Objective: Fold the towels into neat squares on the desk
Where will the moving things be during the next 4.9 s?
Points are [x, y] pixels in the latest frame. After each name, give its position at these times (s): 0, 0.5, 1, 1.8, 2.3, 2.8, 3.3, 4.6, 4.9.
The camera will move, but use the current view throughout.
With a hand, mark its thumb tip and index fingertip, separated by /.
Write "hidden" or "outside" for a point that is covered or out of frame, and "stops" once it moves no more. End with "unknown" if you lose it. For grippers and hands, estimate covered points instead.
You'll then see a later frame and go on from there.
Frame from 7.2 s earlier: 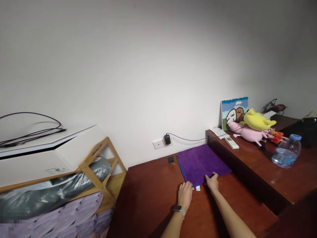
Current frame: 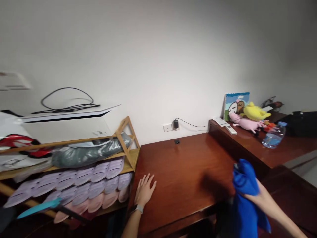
blue towel: [247, 202] [157, 149] [157, 151] [155, 150] [166, 147] [180, 168] [190, 171] [188, 192] [181, 201]
blue towel: [244, 182] [157, 141] stops
left hand: [154, 182]/[153, 175] [152, 186]/[153, 177] [151, 188]/[153, 178] [152, 187]/[153, 177] [152, 185]/[153, 177] [158, 169]/[157, 162] [183, 169]/[183, 158] [175, 157]/[176, 154] [170, 152]/[171, 152]
right hand: [241, 188]/[241, 173] [157, 154]/[154, 147] [167, 151]/[167, 148] [169, 146]/[169, 147] [167, 132]/[166, 130] [181, 129]/[180, 129] [183, 134]/[177, 133] [178, 170]/[179, 162] [182, 183]/[178, 170]

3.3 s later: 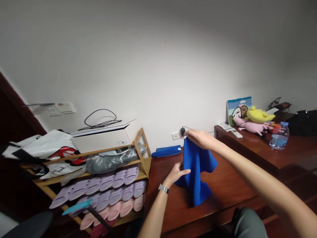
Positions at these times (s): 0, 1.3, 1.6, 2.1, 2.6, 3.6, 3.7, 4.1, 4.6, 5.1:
blue towel: [197, 169] [194, 180] [189, 187] [179, 190] [198, 186] [192, 179] [193, 180] [196, 187] [196, 191] [199, 190]
left hand: [191, 169]/[190, 159] [182, 154]/[183, 153] [178, 150]/[178, 150] [149, 143]/[147, 143] [133, 152]/[131, 153] [153, 196]/[151, 198] [153, 198]/[151, 199] [152, 213]/[153, 211] [151, 217]/[153, 211] [163, 212]/[161, 201]
right hand: [187, 137]/[183, 137] [185, 164]/[186, 159] [189, 174]/[186, 166] [215, 199]/[218, 192] [243, 176]/[249, 176] [238, 181]/[236, 182] [241, 183]/[238, 184] [248, 192]/[246, 192] [229, 185]/[227, 185] [206, 193]/[203, 184]

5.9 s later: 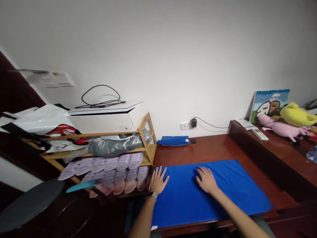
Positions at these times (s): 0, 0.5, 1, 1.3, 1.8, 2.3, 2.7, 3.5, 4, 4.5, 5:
blue towel: [206, 192] [203, 191] [202, 191] [199, 191] [201, 193] [202, 192] [203, 192] [205, 192] [202, 192] [202, 192] [207, 191]
right hand: [196, 178]/[195, 171] [192, 169]/[192, 162] [229, 165]/[230, 159] [228, 165]/[230, 159] [230, 165]/[232, 159] [231, 165]/[235, 159] [231, 165]/[236, 160] [186, 172]/[186, 164] [231, 165]/[233, 159] [228, 163]/[230, 158] [170, 177]/[171, 168]

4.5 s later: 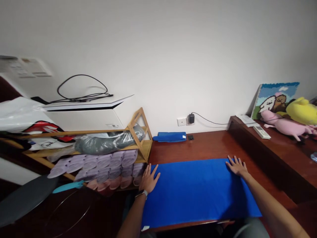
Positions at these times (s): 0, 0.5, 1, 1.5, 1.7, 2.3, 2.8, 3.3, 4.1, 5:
left hand: [159, 173]/[157, 165] [159, 174]/[157, 165] [159, 173]/[157, 164] [159, 172]/[157, 164] [153, 172]/[153, 164] [157, 198]/[158, 185] [157, 197]/[158, 185] [159, 180]/[159, 173] [160, 175]/[158, 165] [160, 175]/[158, 165]
right hand: [226, 162]/[228, 156] [164, 177]/[166, 166] [230, 165]/[231, 158] [231, 165]/[232, 158] [218, 168]/[219, 160] [172, 198]/[175, 183] [246, 186]/[246, 176] [205, 174]/[203, 164] [224, 164]/[223, 158] [228, 164]/[226, 157]

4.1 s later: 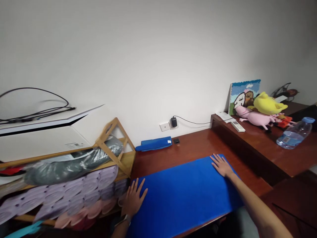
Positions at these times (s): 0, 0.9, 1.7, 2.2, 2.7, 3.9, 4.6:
blue towel: [184, 195] [186, 197] [184, 198] [188, 198] [193, 195] [187, 196] [187, 195]
right hand: [211, 164]/[209, 157] [214, 163]/[213, 156] [212, 163]/[212, 156] [213, 163]/[213, 156] [156, 185]/[155, 174] [218, 162]/[219, 155] [220, 161]/[220, 154]

